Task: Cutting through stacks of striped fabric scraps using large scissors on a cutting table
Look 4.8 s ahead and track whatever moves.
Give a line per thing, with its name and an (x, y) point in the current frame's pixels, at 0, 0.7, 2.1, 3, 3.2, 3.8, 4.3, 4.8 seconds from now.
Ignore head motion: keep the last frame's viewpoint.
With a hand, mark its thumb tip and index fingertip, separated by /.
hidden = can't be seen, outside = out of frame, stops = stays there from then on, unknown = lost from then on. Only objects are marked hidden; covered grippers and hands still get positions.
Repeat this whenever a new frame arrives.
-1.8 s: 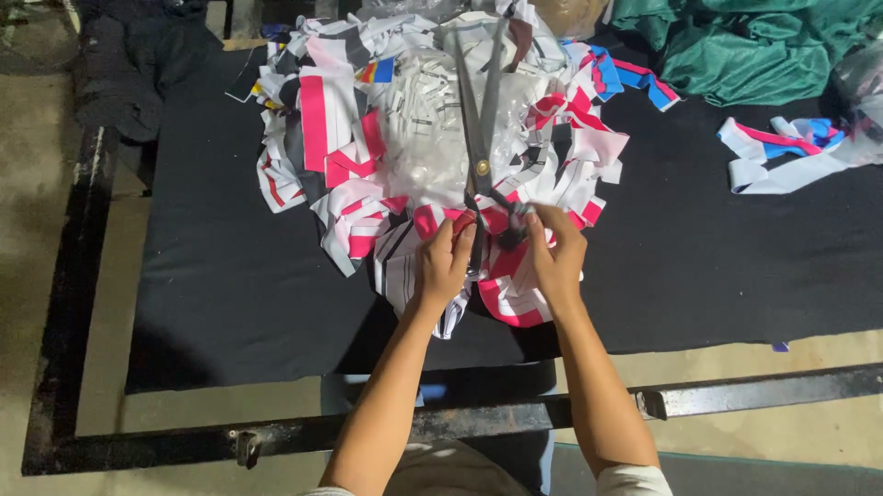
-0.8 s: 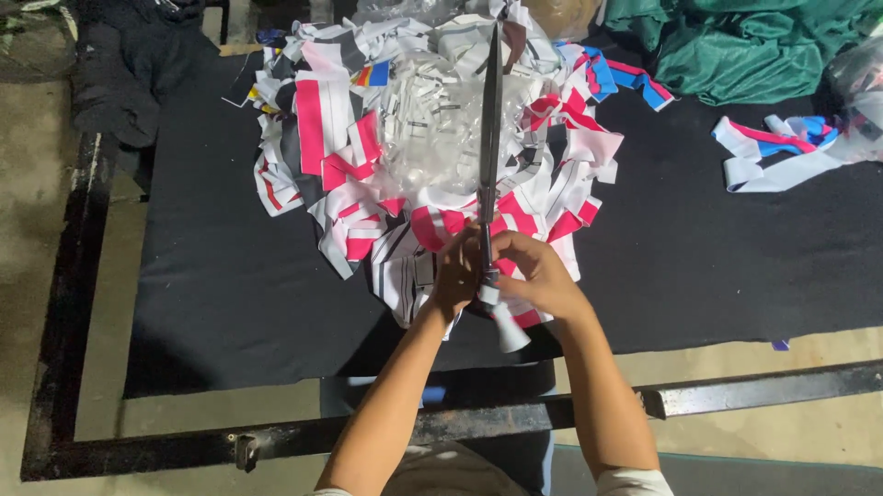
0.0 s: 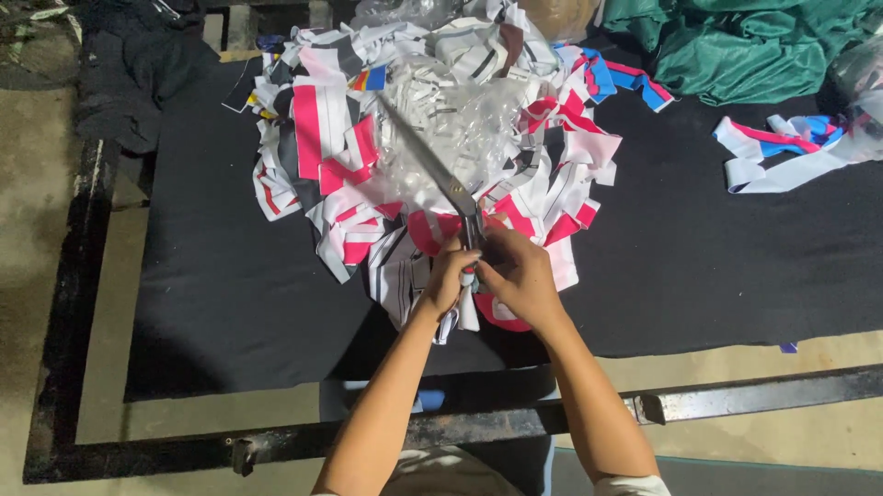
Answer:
large tailor's scissors: (458, 193) (516, 188) (583, 183) stops
pink and white striped fabric piece: (505, 248) (505, 248) (493, 271) (476, 264) (480, 259) (496, 266) (488, 272) (511, 246)
left hand: (481, 249)/(489, 221) (488, 241)/(478, 213) (503, 285)/(500, 269) (462, 218)/(472, 216) (474, 234)/(458, 230) (470, 262)/(480, 216) (467, 256)/(469, 232) (458, 240)/(437, 222)
right hand: (474, 265)/(480, 234) (522, 247)/(536, 214) (498, 214)/(495, 190) (475, 259)/(476, 220) (507, 235)/(499, 223) (527, 220)/(502, 220) (500, 247)/(491, 243) (550, 225)/(551, 209)

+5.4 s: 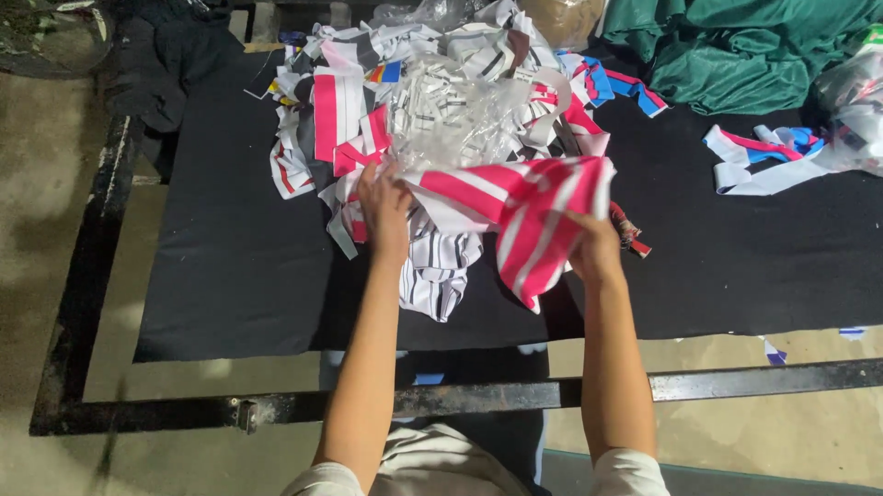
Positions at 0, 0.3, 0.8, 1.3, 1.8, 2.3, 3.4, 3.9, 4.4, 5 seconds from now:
pink and white striped fabric piece: (527, 214) (515, 226) (478, 221) (492, 221) (498, 216) (502, 208) (478, 218) (488, 205) outside (459, 116)
left hand: (382, 175)/(374, 161) (478, 217)/(464, 218) (418, 192)/(417, 177) (466, 227)/(456, 190) (473, 230)/(468, 204) (468, 243)/(462, 232) (495, 255)/(464, 237) (434, 192)/(443, 181) outside (459, 225)/(453, 196)
right hand: (561, 214)/(570, 192) (547, 242)/(537, 219) (527, 223)/(538, 178) (536, 221)/(549, 177) (539, 222)/(564, 177) (538, 226)/(566, 182) (498, 256)/(491, 224) (550, 171)/(540, 167) outside (527, 197)/(522, 175)

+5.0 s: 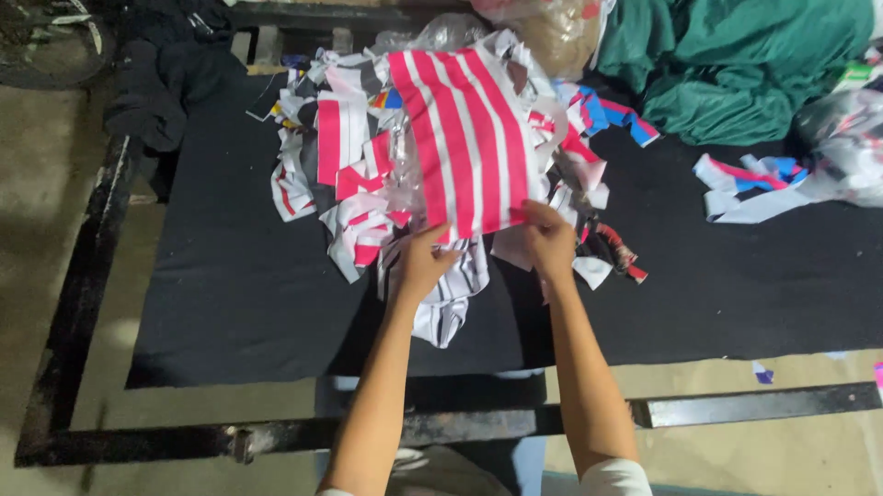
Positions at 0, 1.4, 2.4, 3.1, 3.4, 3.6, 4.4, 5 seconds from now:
large tailor's scissors: (585, 207) (582, 204) (587, 217) (596, 266) (569, 318) (540, 356) (496, 348) (485, 328)
left hand: (460, 248)/(455, 219) (471, 240)/(462, 241) (456, 213)/(455, 211) (460, 220)/(461, 215) (458, 229)/(459, 223) (455, 220)/(454, 216) (454, 219)/(458, 209) (469, 237)/(467, 223)
right hand: (529, 223)/(524, 201) (584, 241)/(594, 230) (590, 263)/(597, 259) (621, 307)/(617, 302) (606, 386)/(598, 392) (606, 482)/(597, 462) (517, 414)/(498, 416) (506, 388)/(490, 390)

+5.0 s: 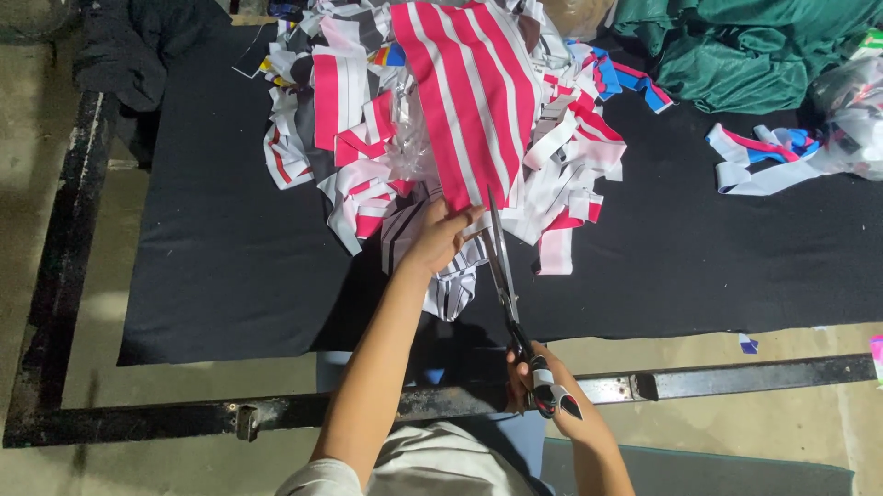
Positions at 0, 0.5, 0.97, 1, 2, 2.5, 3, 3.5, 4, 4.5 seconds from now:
large tailor's scissors: (509, 306) (510, 301) (506, 287) (506, 286) (510, 288) (509, 288) (508, 288) (507, 288) (508, 287) (503, 279)
left hand: (481, 210)/(478, 194) (471, 206)/(475, 200) (470, 211)/(472, 208) (469, 210)/(469, 209) (480, 223)/(483, 200) stops
right hand: (525, 366)/(505, 367) (546, 377)/(506, 357) (514, 338)/(502, 348) (513, 337)/(502, 348) (520, 335)/(518, 356) (521, 337)/(518, 357) (514, 336)/(520, 361) (513, 336)/(519, 365) (536, 357)/(511, 354) (504, 336)/(504, 348)

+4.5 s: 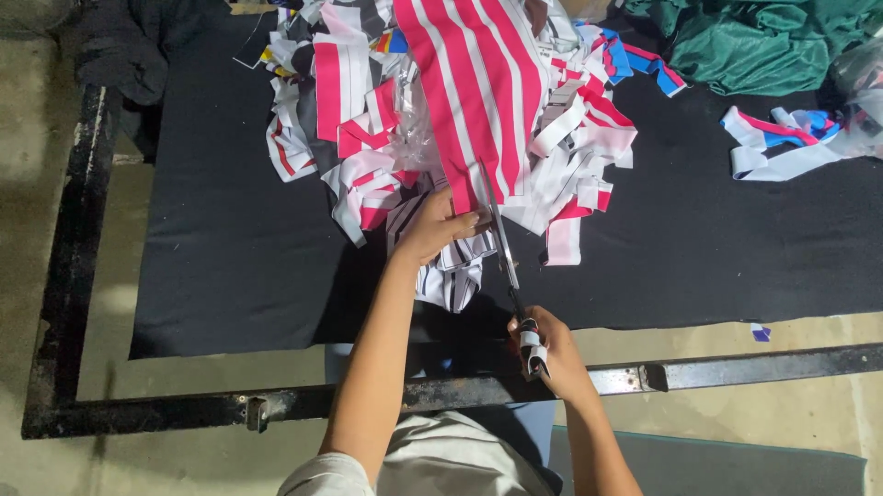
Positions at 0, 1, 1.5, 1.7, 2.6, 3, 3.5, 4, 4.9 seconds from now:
left hand: (480, 218)/(482, 188) (484, 205)/(478, 206) stops
right hand: (511, 328)/(511, 339) (505, 316)/(510, 343) (502, 313)/(510, 340) stops

